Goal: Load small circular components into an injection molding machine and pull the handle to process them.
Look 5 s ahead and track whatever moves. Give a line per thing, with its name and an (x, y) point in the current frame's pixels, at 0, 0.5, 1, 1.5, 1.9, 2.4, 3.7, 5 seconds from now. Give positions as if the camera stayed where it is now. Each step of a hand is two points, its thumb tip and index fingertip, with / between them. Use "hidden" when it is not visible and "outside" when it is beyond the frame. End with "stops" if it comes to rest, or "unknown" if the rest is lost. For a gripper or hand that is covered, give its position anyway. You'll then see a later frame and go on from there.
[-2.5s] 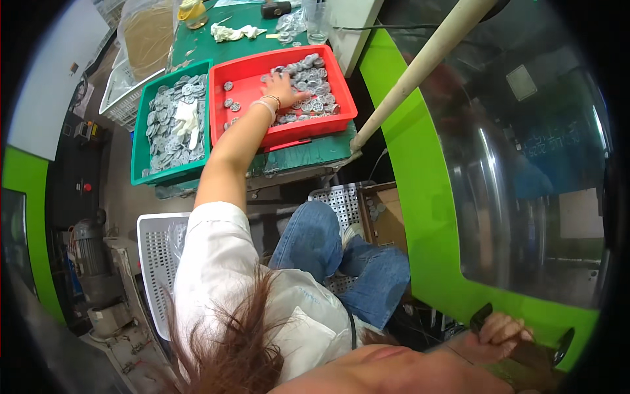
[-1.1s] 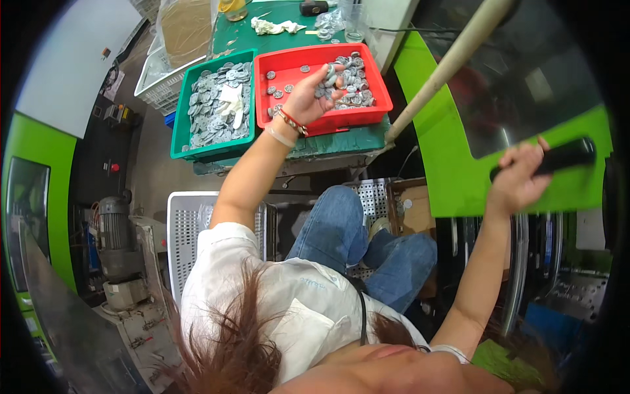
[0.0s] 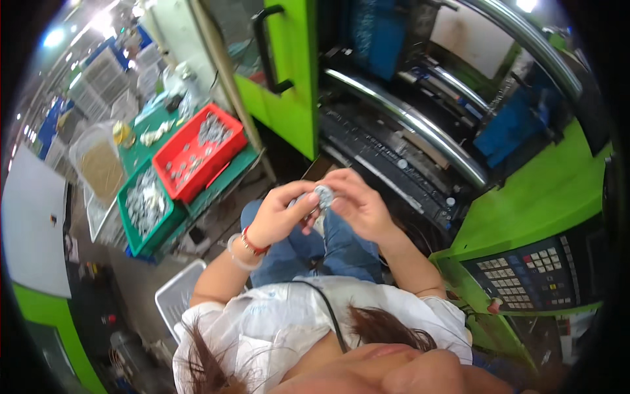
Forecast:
handful of grey plastic discs: (307, 204) (328, 171) (340, 144) (335, 126) (318, 138) (346, 114) (289, 166) (290, 164)
grey plastic disc: (323, 196) (349, 149) (403, 104) (374, 112) (406, 92) (387, 113) (426, 16) (424, 11)
left hand: (316, 196)/(326, 193) (330, 155)/(340, 161) (350, 147)/(356, 146) (344, 142)/(371, 121) (333, 154)/(336, 145) (366, 126)/(364, 117) (300, 161)/(300, 166) (300, 159)/(301, 163)
right hand: (336, 206)/(323, 186) (360, 156)/(355, 137) (414, 117)/(395, 92) (387, 118)/(365, 99) (418, 99)/(398, 80) (395, 128)/(383, 104) (426, 17)/(431, 14) (422, 12)/(425, 11)

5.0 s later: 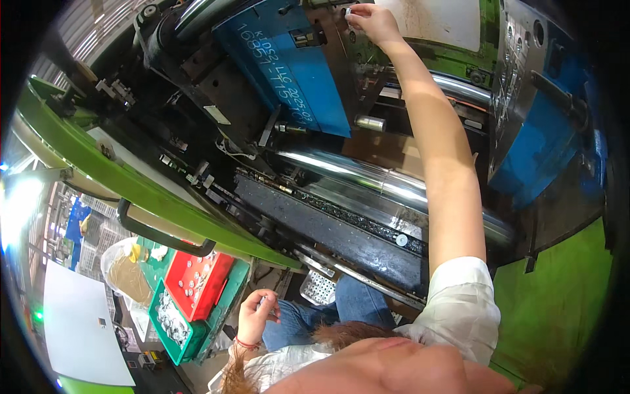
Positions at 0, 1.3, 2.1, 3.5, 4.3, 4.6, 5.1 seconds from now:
handful of grey plastic discs: (263, 302) (261, 305) (293, 290) (284, 276) (273, 292) (264, 296) (265, 298)
grey plastic disc: hidden hidden hidden (283, 253) (365, 39) stops
left hand: (270, 296)/(275, 297) (269, 299)/(274, 299) (294, 288)/(302, 272) (281, 257)/(293, 254) (269, 287)/(272, 279) (258, 290)/(261, 282) (258, 291)/(263, 285)
right hand: (348, 16)/(351, 12) (348, 16)/(351, 6) (391, 27)/(389, 13) (291, 267)/(273, 241) (362, 45)/(367, 33) stops

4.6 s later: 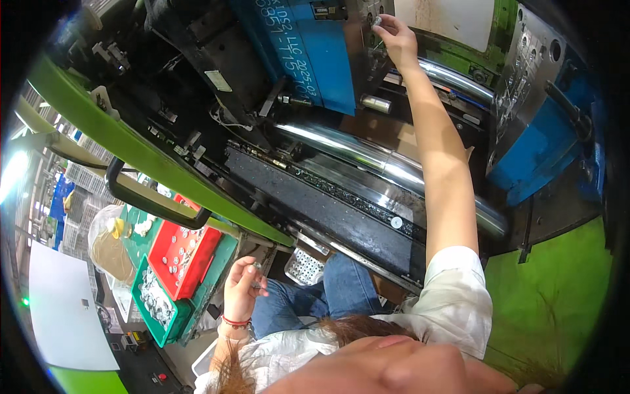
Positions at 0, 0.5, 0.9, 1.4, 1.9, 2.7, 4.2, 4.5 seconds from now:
handful of grey plastic discs: (257, 274) (257, 276) (259, 275) (260, 276) (271, 247) (253, 267) (251, 278) (250, 278)
grey plastic disc: hidden hidden hidden hidden (273, 239) (303, 171) (374, 40) (378, 41)
left hand: (251, 267)/(254, 259) (251, 268)/(256, 262) (253, 268)/(258, 262) (255, 268)/(259, 263) (255, 252)/(265, 241) (240, 251)/(247, 244) (251, 276)/(248, 262) (248, 276)/(245, 264)
right hand: (374, 27)/(379, 17) (376, 27)/(380, 18) (373, 23)/(377, 15) (374, 20)/(378, 11) (340, 54)/(335, 47) (313, 177)/(293, 149) (370, 43)/(380, 37) (373, 42)/(380, 40)

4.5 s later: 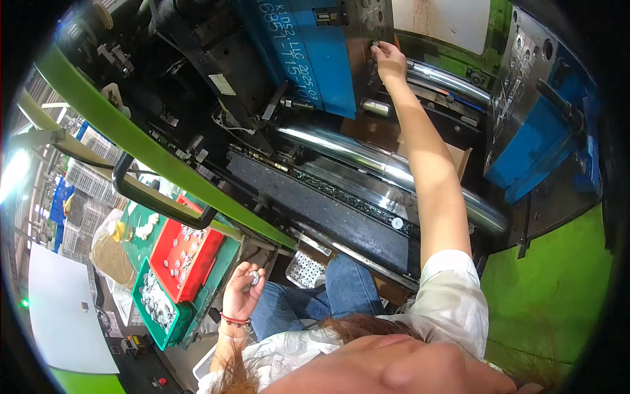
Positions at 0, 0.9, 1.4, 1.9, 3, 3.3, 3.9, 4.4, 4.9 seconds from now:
handful of grey plastic discs: (253, 279) (264, 273) (269, 243) (255, 249) hidden hidden hidden hidden hidden
grey plastic disc: hidden hidden (280, 227) (276, 240) (349, 87) (395, 40) (385, 34) (383, 34) (381, 38)
left hand: (251, 277)/(248, 265) (265, 273)/(263, 259) (282, 234)/(256, 185) (262, 243)/(266, 224) (288, 265)/(290, 254) (294, 284)/(294, 267) (292, 280)/(292, 262) stops
right hand: (370, 46)/(377, 44) (381, 65)/(375, 45) (286, 231)/(277, 221) (282, 246)/(270, 224) (350, 99)/(348, 82) (389, 42)/(394, 35) (382, 38)/(387, 32) (382, 35)/(386, 30) (381, 39)/(385, 35)

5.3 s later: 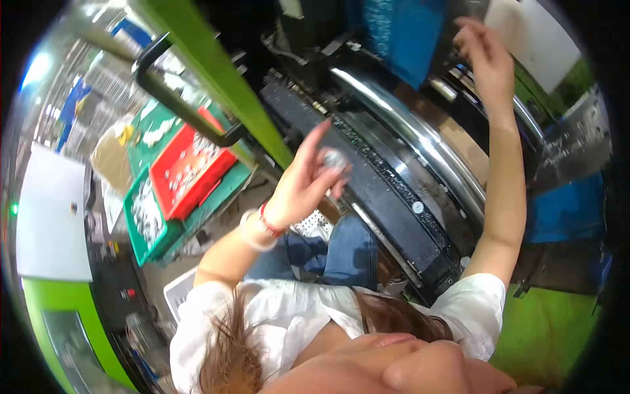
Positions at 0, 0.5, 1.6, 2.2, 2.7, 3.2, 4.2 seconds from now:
grey plastic disc: (334, 161) (339, 139) (489, 25) (482, 15) (487, 18) hidden hidden
left hand: (337, 172)/(328, 126) (332, 148)/(335, 129) (206, 105)/(210, 110) (204, 108)/(209, 110) (206, 108)/(209, 109) (233, 114)/(215, 97) (166, 179)/(167, 167)
right hand: (463, 33)/(454, 23) (359, 158)/(348, 131) (483, 25)/(491, 21) (482, 18)/(488, 16) (486, 21)/(491, 16) (470, 10)/(471, 4) (280, 199)/(276, 188)

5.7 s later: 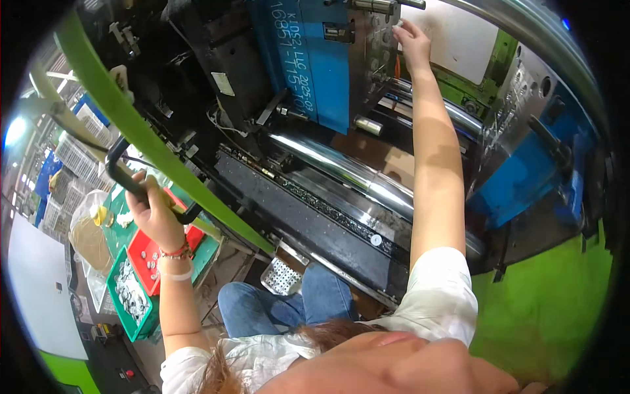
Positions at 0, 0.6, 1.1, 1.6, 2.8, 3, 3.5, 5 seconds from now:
grey plastic disc: (399, 25) (396, 20) (394, 19) (392, 19) (387, 17) (388, 18) (387, 18) hidden
left hand: (150, 181)/(145, 174) (146, 192)/(139, 178) (146, 192)/(139, 178) (147, 193)/(139, 179) (146, 192)/(138, 178) (147, 192)/(137, 178) (147, 193)/(138, 180) (182, 228)/(167, 212)
right hand: (395, 27)/(400, 21) (394, 24)/(397, 19) (394, 22)/(398, 18) (393, 21)/(397, 17) (390, 19)/(393, 14) (391, 19)/(394, 13) (389, 19)/(392, 13) (397, 92)/(404, 82)

